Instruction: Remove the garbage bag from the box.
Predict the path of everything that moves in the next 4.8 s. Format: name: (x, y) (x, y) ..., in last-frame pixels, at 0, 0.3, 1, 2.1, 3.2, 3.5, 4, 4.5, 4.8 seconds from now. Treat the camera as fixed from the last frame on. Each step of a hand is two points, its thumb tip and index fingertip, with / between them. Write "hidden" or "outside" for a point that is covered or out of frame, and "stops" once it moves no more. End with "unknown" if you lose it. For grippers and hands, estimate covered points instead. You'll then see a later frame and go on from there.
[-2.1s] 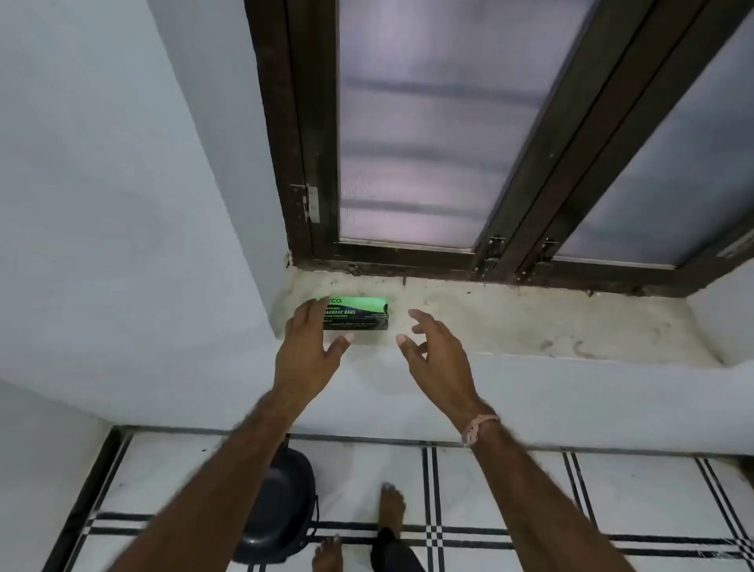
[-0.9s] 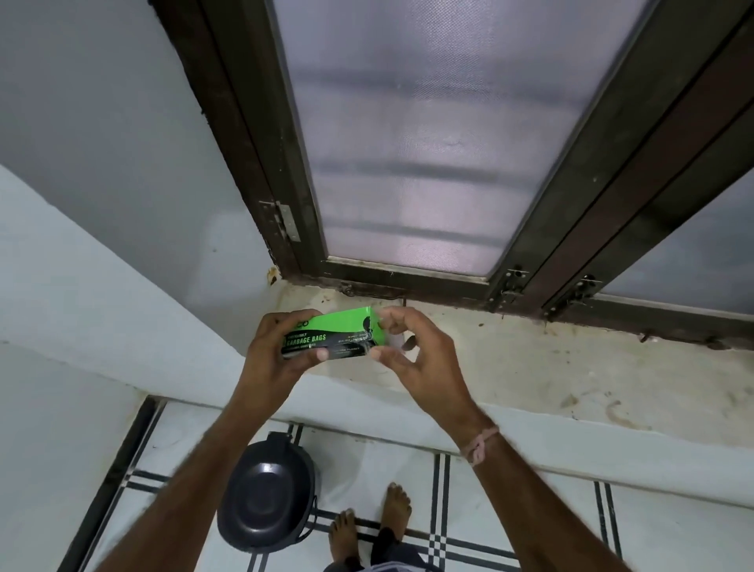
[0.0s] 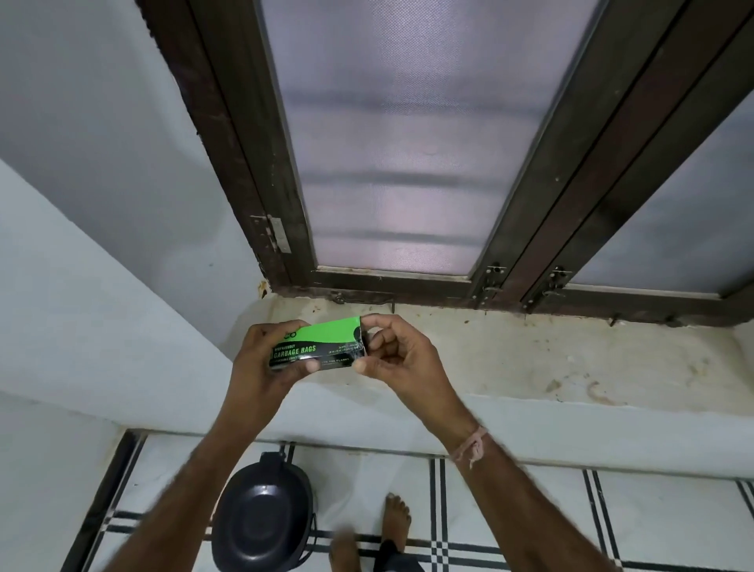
green and black garbage bag box: (317, 344) (327, 339) (318, 327) (313, 339) stops
roll of black garbage bags: hidden hidden (388, 337) (367, 371) (337, 392) stops
left hand: (315, 364)/(306, 326) (327, 358)/(320, 319) (312, 343)/(311, 309) (348, 337)/(368, 333) (327, 339)/(360, 347) (324, 338)/(361, 346) (320, 340)/(359, 348) stops
right hand: (351, 365)/(359, 324) (350, 361)/(372, 330) (399, 343)/(401, 335) (364, 331)/(368, 355) (381, 339)/(378, 349) (343, 345)/(345, 353) (371, 330)/(354, 340) (377, 338)/(362, 344) (354, 347)/(355, 362)

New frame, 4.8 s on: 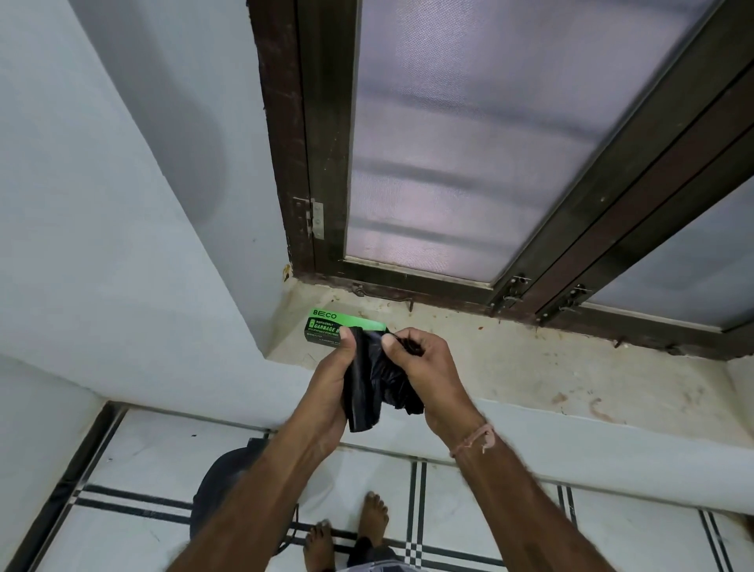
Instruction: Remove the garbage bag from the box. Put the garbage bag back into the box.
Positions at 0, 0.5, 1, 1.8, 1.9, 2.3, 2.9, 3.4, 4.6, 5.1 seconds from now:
roll of black garbage bags: (359, 381) (355, 380) (355, 378) (362, 382) (363, 383) (369, 389) (378, 388) (362, 371) (380, 346) (435, 331)
single black garbage bag: (397, 377) (389, 373) (393, 374) (397, 378) (398, 378) (403, 383) (406, 382) (409, 369) (429, 423) (463, 400)
left hand: (349, 328)/(384, 341) (346, 328)/(387, 342) (345, 328)/(389, 341) (350, 330)/(390, 343) (354, 331)/(388, 343) (367, 340)/(389, 348) (369, 341)/(389, 347) (341, 329)/(361, 338) (355, 318)/(355, 314) (369, 344)/(350, 320)
right hand: (384, 338)/(383, 353) (395, 321)/(379, 342) (394, 335)/(393, 349) (389, 338)/(385, 342) (391, 336)/(386, 339) (381, 344)/(381, 341) (386, 341)/(386, 344) (410, 325)/(408, 330) (388, 363)/(388, 348) (455, 337)/(447, 327)

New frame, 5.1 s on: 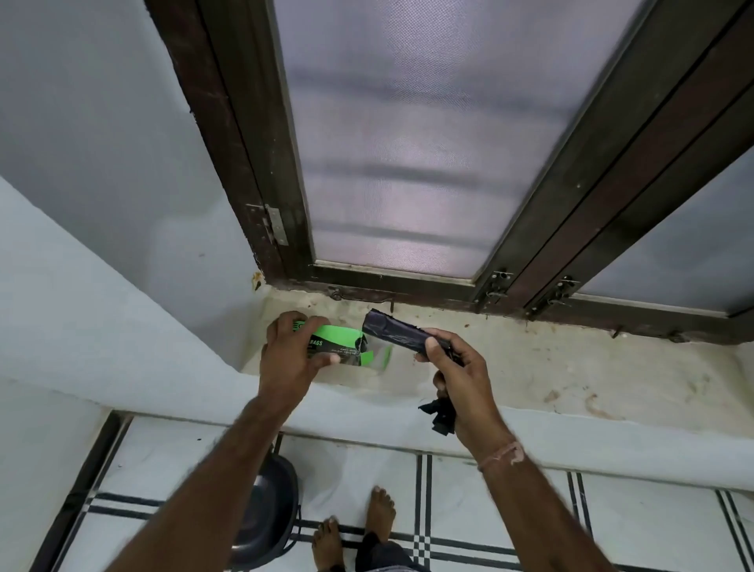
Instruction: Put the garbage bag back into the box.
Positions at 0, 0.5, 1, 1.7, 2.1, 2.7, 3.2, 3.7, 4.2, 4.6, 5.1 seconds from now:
green and black garbage bag box: (326, 343) (316, 325) (323, 334) (339, 351) (337, 356) (339, 359) (340, 362) (338, 365) (342, 365) (334, 363) (343, 369)
roll of black garbage bags: (410, 336) (406, 342) (407, 333) (381, 337) hidden hidden hidden hidden hidden hidden hidden
single black garbage bag: (441, 409) (450, 403) (450, 400) (428, 402) (419, 405) (412, 409) (409, 411) (417, 408) (422, 410) (441, 406) (438, 403)
left hand: (341, 353)/(325, 326) (329, 337)/(314, 307) (331, 349)/(320, 314) (342, 368)/(331, 330) (343, 374)/(331, 336) (346, 376)/(335, 338) (340, 377)/(329, 341) (334, 379)/(324, 346) (340, 378)/(334, 343) (333, 377)/(331, 342) (337, 381)/(338, 345)
right hand: (431, 341)/(423, 331) (431, 340)/(420, 333) (431, 334)/(420, 322) (396, 346)/(389, 331) (388, 354)/(385, 340) (383, 358)/(383, 342) (380, 357)/(387, 344) (390, 355)/(389, 334) (390, 357)/(393, 338) (410, 353)/(401, 332) (387, 366)/(392, 365)

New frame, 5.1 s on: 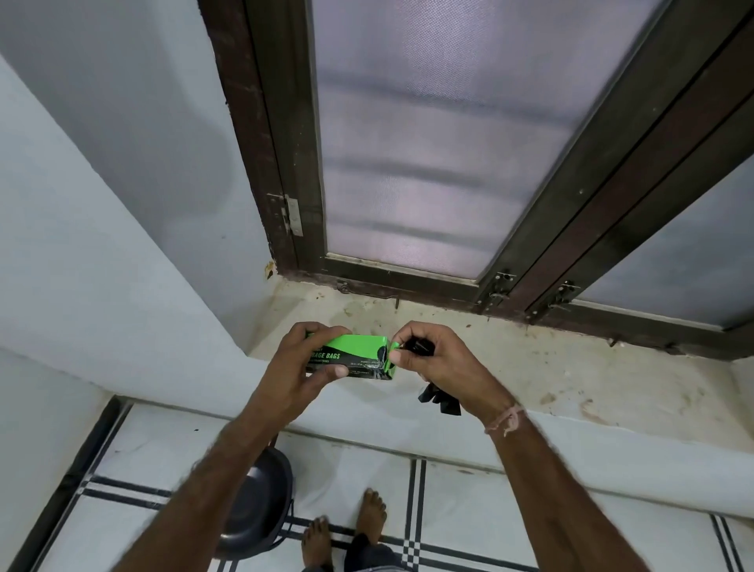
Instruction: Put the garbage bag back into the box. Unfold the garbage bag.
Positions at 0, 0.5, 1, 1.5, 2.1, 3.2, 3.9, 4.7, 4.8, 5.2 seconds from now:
green and black garbage bag box: (349, 355) (351, 352) (355, 347) (348, 336) (341, 339) stops
single black garbage bag: (438, 393) (443, 391) (433, 383) (411, 381) (398, 390) outside outside outside outside outside
left hand: (343, 366)/(346, 332) (347, 359)/(348, 329) (351, 355)/(352, 327) (346, 343)/(344, 318) (366, 356)/(356, 358) outside outside outside outside outside
right hand: (391, 355)/(396, 354) (395, 353)/(399, 359) (397, 334)/(396, 341) (390, 342)/(387, 332) (401, 333)/(376, 342) outside outside outside outside outside

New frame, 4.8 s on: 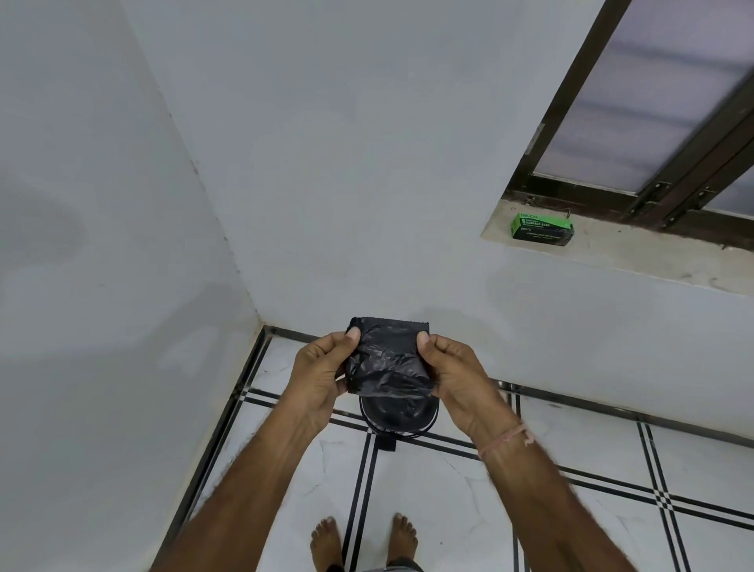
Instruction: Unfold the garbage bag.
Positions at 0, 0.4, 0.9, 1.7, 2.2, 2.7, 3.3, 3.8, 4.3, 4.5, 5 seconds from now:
single black garbage bag: (388, 357) (381, 363) (382, 371) (392, 355) (433, 382) (424, 365) (430, 361) (430, 360) (437, 381) (453, 391) (419, 376)
left hand: (361, 331)/(365, 347) (364, 330)/(348, 353) (371, 326)/(381, 349) (335, 326)/(361, 330) (445, 360)/(427, 337) (428, 332)/(429, 347) (419, 332)/(427, 344) (399, 314)/(411, 338) (392, 336)/(422, 363) (425, 351)/(427, 374) (371, 342)/(405, 357)
right hand: (415, 334)/(402, 349) (404, 331)/(400, 331) (377, 341)/(381, 346) (443, 337)/(436, 333) (448, 328)/(443, 323) (429, 330)/(427, 340) (432, 334)/(431, 346) (456, 334)/(441, 340) (460, 336)/(448, 342) (460, 338)/(446, 345) (462, 345)/(459, 346)

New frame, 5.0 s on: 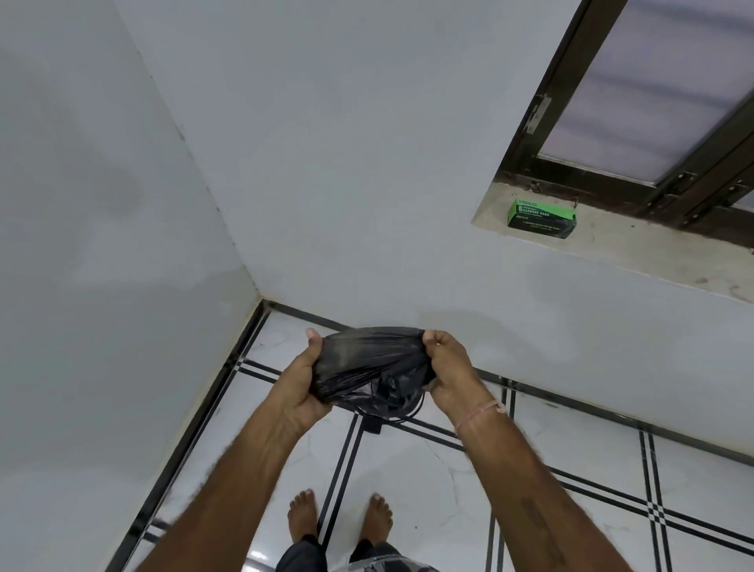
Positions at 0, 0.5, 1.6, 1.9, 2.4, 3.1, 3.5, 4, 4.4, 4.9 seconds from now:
single black garbage bag: (371, 366) (359, 386) (352, 372) (370, 368) (369, 365) (364, 367) (373, 370) (347, 366) (330, 360) (322, 271)
left hand: (319, 326)/(357, 345) (309, 318)/(338, 346) (296, 322)/(327, 344) (350, 370)/(349, 380) (298, 347)/(303, 353) (286, 352)/(317, 370) (308, 362)/(330, 370) (324, 339)/(343, 331) (306, 358)/(322, 357) (266, 228)/(287, 230)
right hand: (424, 337)/(418, 339) (389, 342)/(382, 366) (384, 355)/(380, 370) (408, 336)/(403, 338) (430, 343)/(422, 331) (422, 346)/(412, 330) (436, 332)/(433, 326) (374, 372)/(369, 364) (366, 336)/(362, 328) (384, 241)/(376, 257)

